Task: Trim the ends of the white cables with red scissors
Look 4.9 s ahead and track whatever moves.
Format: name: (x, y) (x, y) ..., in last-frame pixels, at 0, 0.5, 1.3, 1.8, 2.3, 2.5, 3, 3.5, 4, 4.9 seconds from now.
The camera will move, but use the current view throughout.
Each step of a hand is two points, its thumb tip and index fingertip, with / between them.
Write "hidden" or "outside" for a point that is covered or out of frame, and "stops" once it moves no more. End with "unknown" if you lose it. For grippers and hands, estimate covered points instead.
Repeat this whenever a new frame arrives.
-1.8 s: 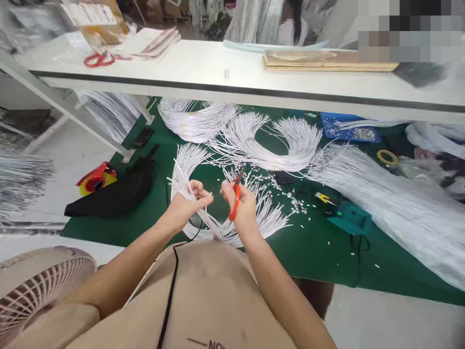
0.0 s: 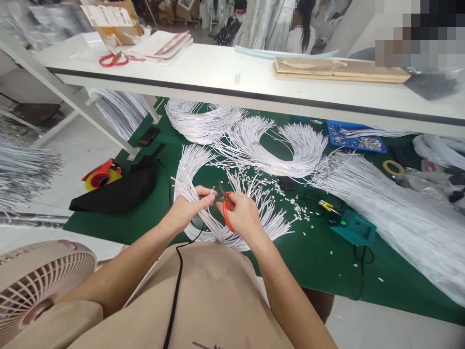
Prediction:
red-handled scissors: (226, 204) (223, 204) (237, 194) (228, 200) (242, 190) (223, 197) (219, 202) (236, 189) (225, 199) (222, 204)
left hand: (215, 196)/(216, 195) (216, 198)/(214, 199) (218, 199)/(218, 208) (219, 201)/(215, 200) (213, 201)/(215, 192) (214, 204)/(217, 187) (210, 201)/(213, 187) (213, 193)/(212, 190) stops
right hand: (219, 203)/(225, 206) (221, 203)/(226, 208) (223, 195)/(216, 191) (218, 197)/(219, 203) (236, 185)/(233, 182) (219, 191)/(216, 191) (212, 198)/(214, 204) (221, 184)/(217, 187) (221, 197)/(225, 202) (224, 203)/(227, 206)

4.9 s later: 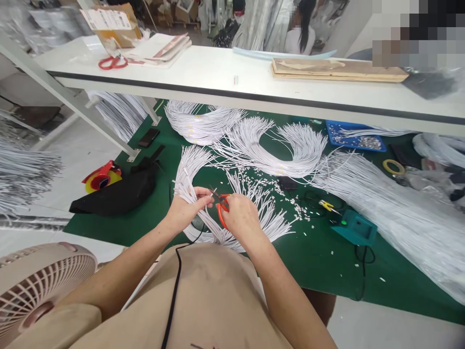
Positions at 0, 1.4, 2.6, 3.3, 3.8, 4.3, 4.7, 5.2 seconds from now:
red-handled scissors: (222, 205) (232, 202) (230, 194) (221, 200) (221, 202) (234, 193) (232, 193) (226, 195)
right hand: (223, 204)/(226, 207) (218, 197)/(219, 204) (216, 188)/(213, 192) (220, 199)/(225, 206) (221, 201)/(224, 208) (219, 190)/(213, 188) (217, 189)/(215, 194) (214, 187)/(212, 187)

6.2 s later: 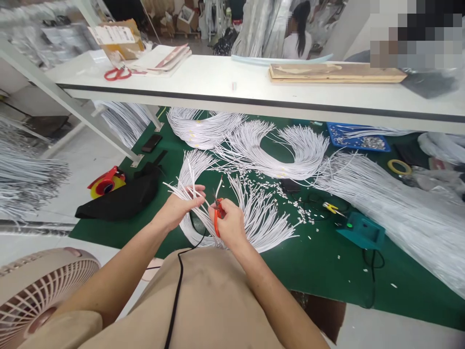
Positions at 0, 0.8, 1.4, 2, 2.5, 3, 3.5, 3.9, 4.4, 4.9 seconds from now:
red-handled scissors: (217, 211) (241, 193) (227, 205) (222, 208) (235, 199) (228, 205) (238, 192) (214, 199) (235, 192) (231, 196)
bunch of white cables: (196, 208) (201, 213) (200, 215) (199, 215) (200, 219) (201, 217) (203, 213) (201, 210) (199, 210) (197, 212)
left hand: (205, 198)/(204, 188) (213, 199)/(210, 190) (215, 201)/(215, 198) (212, 199)/(213, 200) (216, 203)/(215, 214) (215, 202)/(208, 190) (212, 203)/(213, 194) (213, 209)/(214, 193) (208, 193)/(210, 192) (210, 196)/(212, 184)
right hand: (213, 208)/(212, 211) (226, 185)/(222, 187) (220, 205)/(229, 212) (225, 208)/(229, 216) (221, 200)/(214, 199) (217, 203)/(217, 206) (229, 187)/(225, 184) (209, 197)/(211, 203) (220, 185)/(217, 186) (216, 191)/(215, 192)

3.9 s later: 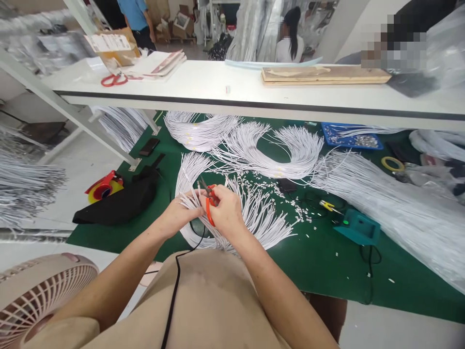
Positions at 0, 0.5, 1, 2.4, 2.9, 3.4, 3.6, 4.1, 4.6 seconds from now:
red-handled scissors: (210, 199) (231, 191) (227, 196) (228, 194) (231, 196) (239, 189) (214, 202) (217, 205) (222, 194)
left hand: (209, 209)/(210, 193) (203, 193)/(206, 193) (205, 196)/(208, 184) (207, 198)/(206, 211) (209, 198)/(205, 195) (207, 203)/(207, 196) (205, 200)/(204, 191) (201, 193)/(201, 189) (210, 200)/(205, 196)
right hand: (205, 197)/(208, 203) (215, 185)/(213, 187) (212, 191)/(211, 192) (211, 194)/(206, 194) (217, 186)/(214, 193) (229, 182)/(227, 177) (209, 201)/(208, 206) (209, 204)/(210, 207) (205, 192)/(206, 193)

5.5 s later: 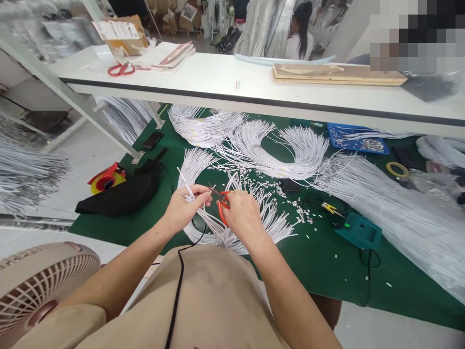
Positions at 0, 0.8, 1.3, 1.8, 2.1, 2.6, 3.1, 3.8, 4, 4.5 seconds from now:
red-handled scissors: (222, 202) (235, 195) (231, 195) (219, 204) (235, 190) (225, 199) (225, 203) (234, 196) (234, 195) (229, 196)
left hand: (212, 193)/(212, 195) (217, 199)/(216, 203) (215, 199)/(212, 189) (210, 196)/(207, 183) (212, 195)/(206, 183) (213, 199)/(204, 186) (212, 197)/(206, 186) (215, 198)/(208, 196) (214, 199)/(207, 196) (214, 198)/(204, 190)
right hand: (224, 201)/(226, 207) (222, 193)/(220, 195) (219, 187)/(216, 191) (213, 203)/(215, 206) (221, 186)/(217, 189) (222, 199)/(227, 203) (226, 202)/(229, 207) (221, 194)/(214, 192) (221, 193)/(218, 195) (217, 188)/(214, 189)

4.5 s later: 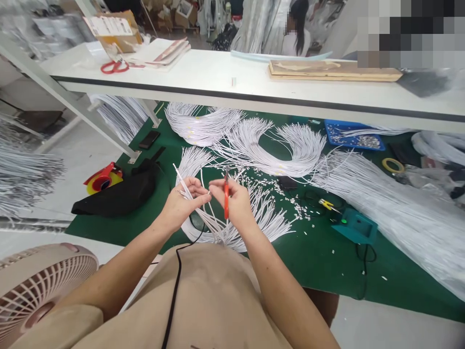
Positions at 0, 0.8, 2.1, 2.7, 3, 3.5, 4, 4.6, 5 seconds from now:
red-handled scissors: (227, 194) (222, 200) (244, 207) (219, 208) (210, 212) (219, 203) (221, 199) (235, 193) (227, 204)
bunch of white cables: (197, 207) (207, 211) (223, 218) (189, 219) (178, 223) (180, 227) (191, 214) (209, 204) (207, 203)
left hand: (211, 196)/(202, 188) (216, 206)/(216, 186) (239, 201)/(234, 196) (202, 201)/(207, 200) (189, 201)/(196, 204) (195, 207)/(194, 221) (205, 197)/(204, 192) (211, 193)/(211, 189) (211, 190)/(209, 183)
right hand: (214, 186)/(212, 187) (216, 196)/(216, 201) (241, 205)/(248, 212) (216, 207)/(224, 212) (205, 211)/(214, 217) (200, 205)/(199, 207) (206, 197)/(209, 201) (227, 180)/(224, 177) (215, 199)/(214, 201)

